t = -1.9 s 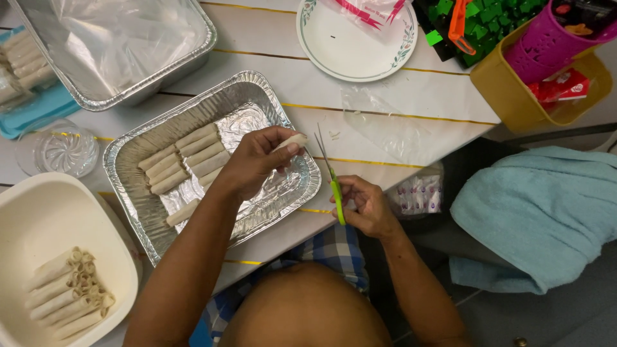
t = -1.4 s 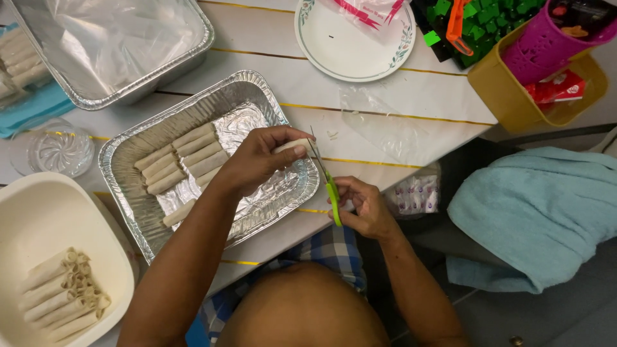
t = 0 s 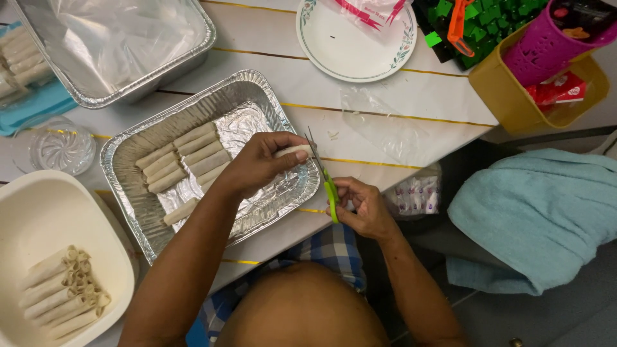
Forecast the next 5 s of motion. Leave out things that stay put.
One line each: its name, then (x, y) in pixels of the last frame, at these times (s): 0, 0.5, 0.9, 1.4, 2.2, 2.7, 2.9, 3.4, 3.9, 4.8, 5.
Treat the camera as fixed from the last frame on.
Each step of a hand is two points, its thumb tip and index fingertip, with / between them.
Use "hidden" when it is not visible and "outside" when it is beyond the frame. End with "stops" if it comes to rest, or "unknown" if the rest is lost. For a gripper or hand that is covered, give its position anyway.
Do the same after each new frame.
green-handled scissors: (326, 178) (326, 178) (335, 175) (337, 148) (340, 143) stops
spring roll: (294, 152) (295, 153) (290, 150) (281, 160) (259, 196) (246, 215) (234, 224) (211, 239) stops
left hand: (306, 155)/(312, 146) (306, 155)/(313, 147) (300, 154)/(307, 141) (291, 170)/(295, 152) (262, 202)/(263, 186) (248, 234)/(241, 201) (239, 237)/(232, 211) (211, 244)/(216, 229) (211, 251)/(205, 230) (211, 250)/(203, 235) (208, 251)/(202, 237)
right hand: (327, 211)/(326, 183) (328, 208)/(326, 184) (330, 205)/(330, 179) (344, 179)/(351, 158) (309, 214)/(303, 162) (254, 219)/(247, 203) (243, 230)/(238, 211) (220, 246)/(215, 227) (217, 252)/(210, 228) (216, 243)/(214, 228) (218, 244)/(217, 227)

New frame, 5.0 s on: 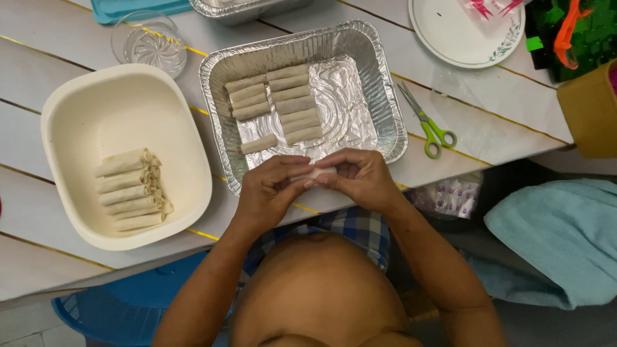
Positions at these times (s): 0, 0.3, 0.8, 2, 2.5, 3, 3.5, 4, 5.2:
spring roll: (312, 174) (311, 174) (313, 175) (312, 171) (312, 174) (313, 174) (310, 155) (309, 144) (306, 147)
left hand: (312, 182)/(310, 167) (310, 182)/(310, 168) (301, 175)/(304, 162) (310, 180)/(307, 161) (304, 178)/(306, 163) (312, 182)/(313, 160) (312, 163)/(313, 147) (307, 151)/(308, 139) (286, 160)/(286, 148)
right hand: (318, 180)/(319, 164) (313, 178)/(314, 166) (310, 181)/(311, 164) (318, 182)/(319, 159) (317, 185)/(317, 159) (317, 184)/(318, 162) (333, 170)/(344, 139) (392, 157)/(411, 136) (395, 154)/(421, 121)

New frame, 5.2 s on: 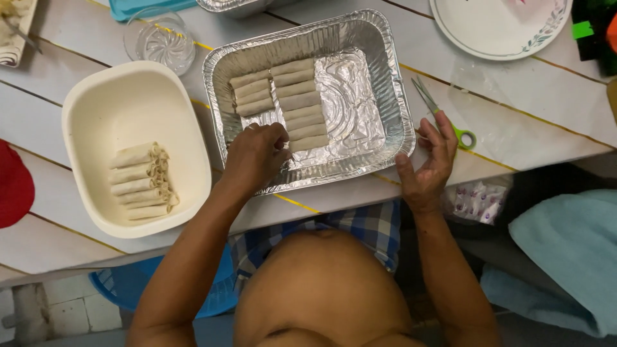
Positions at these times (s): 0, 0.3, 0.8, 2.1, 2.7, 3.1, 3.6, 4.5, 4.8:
spring roll: (261, 140) (261, 140) (261, 140) (261, 140) (249, 138) (246, 123) (246, 124) (246, 123) (250, 121)
left hand: (284, 156)/(284, 144) (287, 154)/(284, 145) (274, 154)/(267, 144) (188, 242)/(182, 241) (173, 245)/(170, 240) (181, 242)/(179, 236) (187, 237)/(184, 232) (196, 233)/(195, 227) (196, 232)/(195, 227)
right hand: (394, 156)/(425, 121) (394, 155)/(426, 120) (403, 151)/(429, 120) (271, 154)/(262, 143) (253, 136)/(262, 135) (257, 116)/(250, 105) (275, 115)/(262, 87) (250, 124)/(254, 119) (254, 117)/(246, 96)

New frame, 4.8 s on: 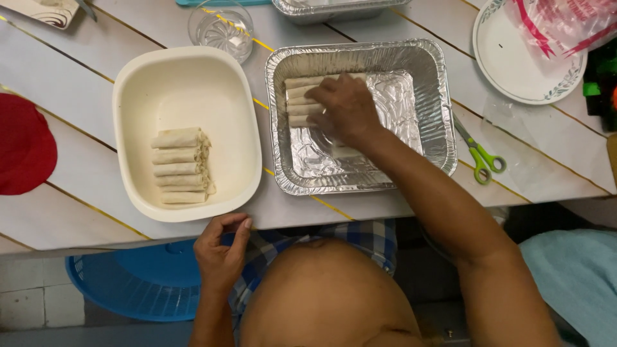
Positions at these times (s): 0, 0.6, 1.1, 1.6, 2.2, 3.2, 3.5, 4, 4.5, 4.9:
green-handled scissors: (475, 149) (475, 149) (475, 149) (475, 149) (475, 149) (475, 149) (475, 149) (475, 149) (489, 151) (484, 155)
spring roll: (304, 110) (304, 110) (300, 112) (306, 117) (304, 118) (322, 165) (333, 167) (348, 169) (398, 160) (434, 162)
left hand: (247, 222)/(245, 217) (249, 221)/(245, 216) (248, 221)/(246, 216) (250, 226)/(248, 220) (270, 221)/(266, 212) (329, 181)/(318, 156) (340, 182)/(336, 158) (364, 178)/(351, 164) (421, 173)/(416, 151) (459, 172)/(457, 152)
right hand: (309, 118)/(307, 96) (322, 106)/(311, 100) (305, 115)/(310, 109) (304, 128)/(310, 118) (305, 130)/(302, 110) (326, 175)/(320, 151) (337, 182)/(327, 149) (391, 176)/(386, 141) (497, 174)/(505, 166) (502, 177)/(508, 170)

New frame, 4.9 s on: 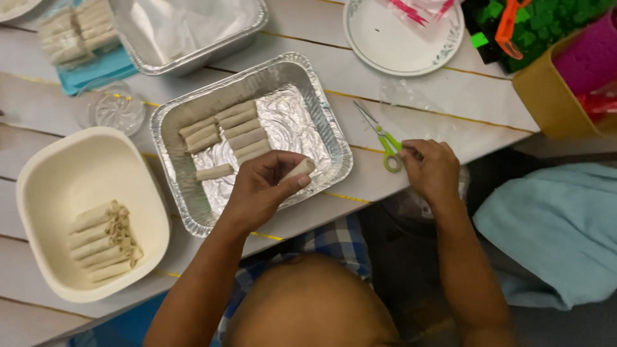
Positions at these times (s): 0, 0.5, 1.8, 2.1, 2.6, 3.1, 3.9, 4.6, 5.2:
green-handled scissors: (383, 136) (382, 155) (370, 180) (366, 179) (364, 178) (362, 178) (372, 173) (387, 138) (385, 132)
spring roll: (297, 173) (313, 156) (331, 149) (331, 151) (331, 150) (330, 151) (334, 148) (332, 150) (330, 158)
left hand: (309, 179)/(306, 159) (326, 165)/(320, 142) (345, 155)/(346, 139) (346, 157)/(346, 141) (344, 157)/(344, 142) (343, 156)/(343, 145) (342, 150)/(348, 137) (332, 142)/(344, 140) (329, 154)/(338, 151)
right hand: (402, 153)/(404, 145) (397, 180)/(405, 159) (375, 214)/(374, 179) (372, 212)/(371, 179) (369, 209)/(367, 178) (366, 209)/(365, 179) (370, 203)/(371, 176) (393, 162)/(408, 153) (351, 160)/(359, 144)

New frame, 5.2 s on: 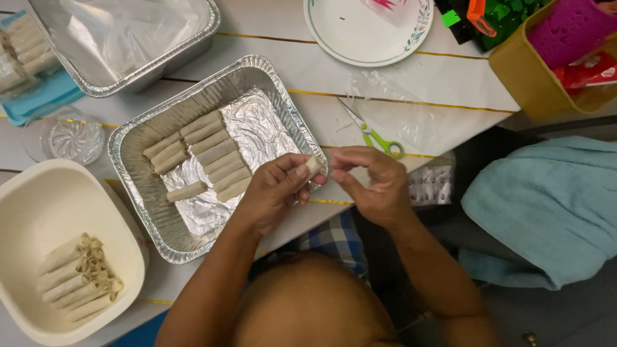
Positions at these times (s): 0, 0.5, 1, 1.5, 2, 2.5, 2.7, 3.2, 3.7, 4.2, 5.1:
spring roll: (308, 171) (301, 184) (297, 190) (295, 197) (295, 203) (293, 194) (292, 195) (289, 200) (287, 201) (285, 208) hidden
left hand: (306, 167)/(316, 162) (302, 178)/(314, 174) (297, 182)/(311, 180) (294, 187)/(309, 188) (298, 191)/(313, 196) (300, 192)/(307, 181) (303, 195)/(305, 180) (304, 202)/(304, 187) (297, 199)/(301, 187) (297, 207)/(301, 195) (191, 177)/(184, 165)
right hand: (327, 174)/(334, 157) (312, 182)/(313, 174) (308, 188)/(313, 178) (306, 198)/(310, 185) (307, 200)/(309, 194) (309, 199)/(314, 183) (308, 200)/(313, 186) (305, 199)/(308, 190) (305, 202)/(312, 186) (301, 206)/(305, 200) (342, 169)/(350, 159)

